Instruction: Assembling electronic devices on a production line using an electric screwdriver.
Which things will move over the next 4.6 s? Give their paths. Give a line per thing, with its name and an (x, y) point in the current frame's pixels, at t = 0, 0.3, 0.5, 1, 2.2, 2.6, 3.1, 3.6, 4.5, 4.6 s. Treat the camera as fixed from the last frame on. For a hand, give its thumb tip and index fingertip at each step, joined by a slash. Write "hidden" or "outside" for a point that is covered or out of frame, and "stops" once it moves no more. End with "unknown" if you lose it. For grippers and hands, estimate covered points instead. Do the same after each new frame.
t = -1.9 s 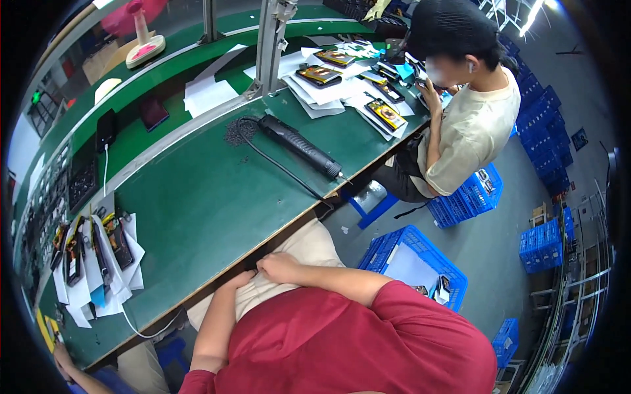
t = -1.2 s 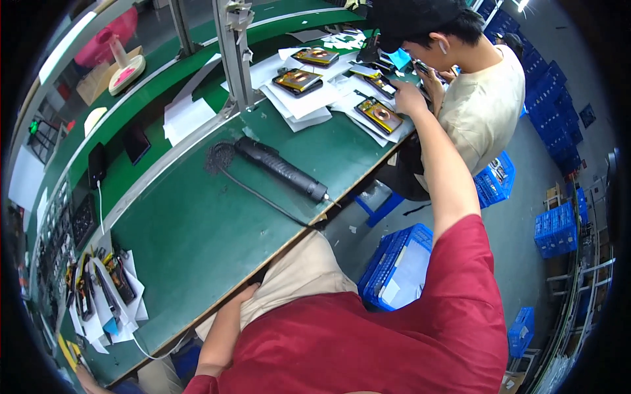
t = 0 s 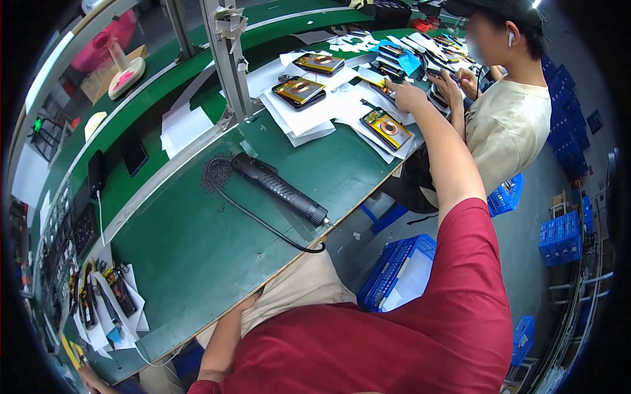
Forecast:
left hand: (251, 292)/(247, 289) (261, 284)/(258, 283) (260, 283)/(258, 281) (264, 286)/(257, 278) (261, 288)/(255, 276) (261, 337)/(258, 320) (211, 225)/(211, 216) (214, 217)/(214, 211) outside/(235, 371) (200, 317)/(190, 302)
right hand: (403, 97)/(384, 80) (414, 90)/(406, 83) (421, 134)/(423, 136) (308, 288)/(306, 280) (277, 291)/(281, 288) (264, 294)/(265, 291) (263, 271)/(261, 266) (259, 257)/(256, 250) (273, 314)/(259, 301) (267, 323)/(253, 312)

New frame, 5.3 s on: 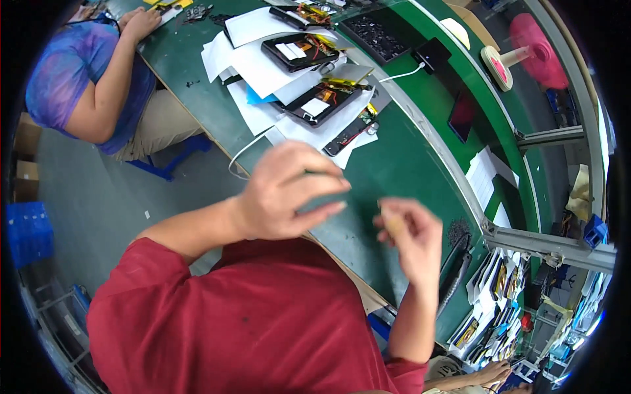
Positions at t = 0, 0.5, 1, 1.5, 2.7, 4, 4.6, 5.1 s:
open black phone with attached battery: (320, 102) (332, 104) (404, 227) (406, 228) (407, 231) (402, 229) (405, 229) (388, 222)
white paper sleeve: (308, 130) (326, 139) (386, 255) stops
left hand: (333, 203)/(342, 184) (317, 225)/(322, 212) (373, 237)/(385, 209) (392, 208)/(406, 177) (390, 196)/(383, 192) (369, 246)/(392, 221) (373, 249)/(395, 223) (355, 232)/(378, 208)
right hand: (383, 211)/(381, 202) (359, 99)/(361, 104) (411, 228)/(414, 226) (386, 251)/(403, 239) (387, 251)/(402, 242) (393, 264)/(397, 255) (396, 253)/(408, 232) (447, 280)/(474, 280)

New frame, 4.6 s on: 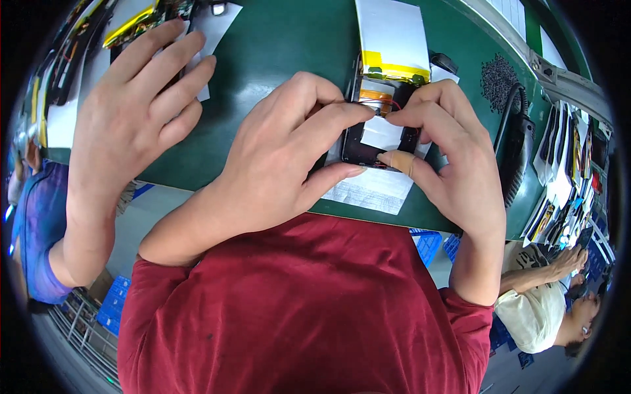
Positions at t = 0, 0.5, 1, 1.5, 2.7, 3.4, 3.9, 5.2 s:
black electric screwdriver: (515, 160) (509, 173) (557, 282) (572, 179) (576, 190) (575, 199) (567, 215) (515, 327)
open black phone with attached battery: (385, 118) (353, 114) (377, 118) (377, 120) (397, 152) (397, 152) (397, 152) (384, 117)
left hand: (350, 168)/(362, 116) (312, 154)/(323, 103) (336, 157)/(350, 110) (337, 158)/(352, 110) (466, 92)/(470, 83) (480, 104)/(480, 96) (464, 117)/(468, 111) (376, 185)/(385, 183)
right hand: (393, 157)/(397, 117) (497, 169)/(538, 163) (557, 264)/(574, 268) (592, 164)/(594, 147) (597, 174)/(594, 161) (596, 207)/(600, 185) (592, 239)/(603, 204) (465, 343)/(534, 315)

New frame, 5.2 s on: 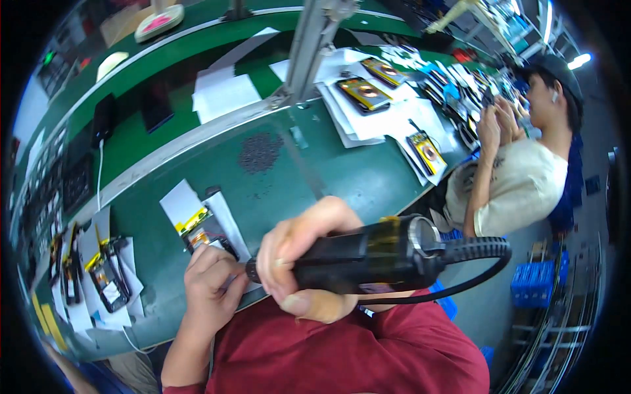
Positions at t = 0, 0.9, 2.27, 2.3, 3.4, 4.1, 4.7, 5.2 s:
black electric screwdriver: (345, 261) (256, 284) (231, 269) (230, 269) (308, 132) (251, 201) (221, 199) (230, 188)
open black phone with attached battery: (209, 239) (205, 245) (213, 234) (214, 234) (213, 240) (215, 252) stops
left hand: (243, 274)/(239, 269) (237, 282)/(214, 253) (229, 266)/(205, 241) (229, 266)/(206, 241) (226, 278)/(206, 245) (222, 233)/(216, 226) (203, 240)/(196, 237) (201, 239)/(193, 235)
right hand: (275, 310)/(284, 245) (294, 340)/(244, 271) (224, 313)/(216, 245) (224, 310)/(216, 245) (293, 107)/(292, 91) (316, 159)/(234, 138) (241, 133)/(159, 126) (262, 120)/(179, 110)

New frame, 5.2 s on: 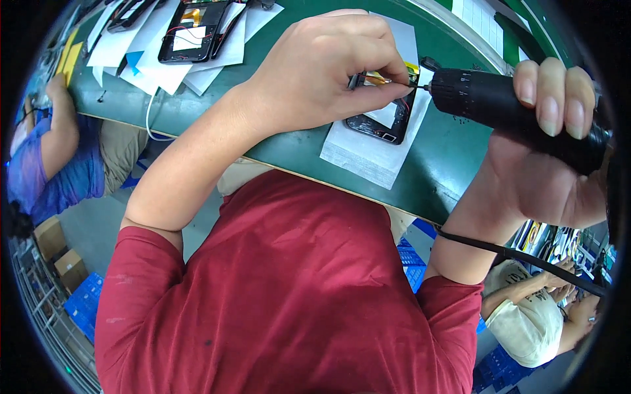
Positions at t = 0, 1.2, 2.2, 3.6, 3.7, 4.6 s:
black electric screwdriver: (523, 113) (454, 22) (412, 24) (545, 153) (539, 144) (519, 136)
open black phone with attached battery: (385, 110) (385, 105) (386, 104) (393, 137) (393, 137) (398, 111)
left hand: (386, 87)/(392, 77) (363, 157)/(375, 107) (362, 157)/(376, 109) (435, 116)/(440, 104) (428, 109)/(431, 97) (382, 142)/(395, 104)

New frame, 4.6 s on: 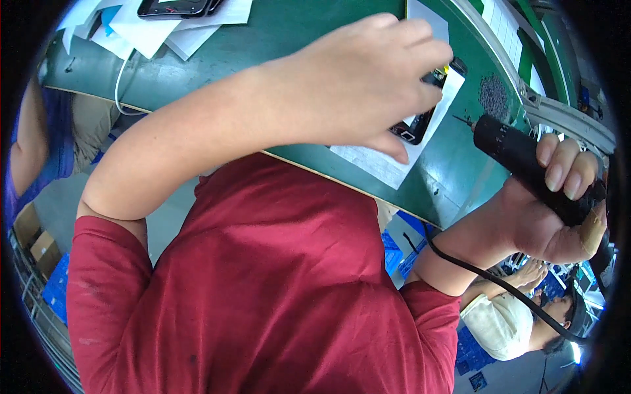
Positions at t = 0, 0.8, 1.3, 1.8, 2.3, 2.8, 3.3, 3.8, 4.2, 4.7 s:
black electric screwdriver: (540, 172) (531, 161) (527, 154) (530, 152) (531, 153) (558, 193) (552, 184) (562, 201) (556, 193) (552, 207)
open black phone with attached battery: (421, 110) (423, 93) (425, 93) (423, 92) (424, 91) (409, 100) (413, 98) (405, 112) stops
left hand: (397, 140)/(421, 104) (383, 126)/(382, 120) (383, 129)/(378, 124) (384, 127)/(382, 119) (383, 130)/(380, 123) (390, 120)/(396, 101) (423, 65)/(440, 70) (480, 122)/(485, 105) (472, 98)/(470, 89) (476, 130)/(482, 115)
right hand: (595, 233)/(595, 188) (583, 176)/(578, 126) (571, 145)/(566, 145) (575, 146)/(563, 125) (567, 142)/(562, 134) (579, 186)/(580, 169) (566, 172)/(568, 158) (587, 218)/(593, 190) (571, 179)/(573, 165) (577, 225)/(581, 199)

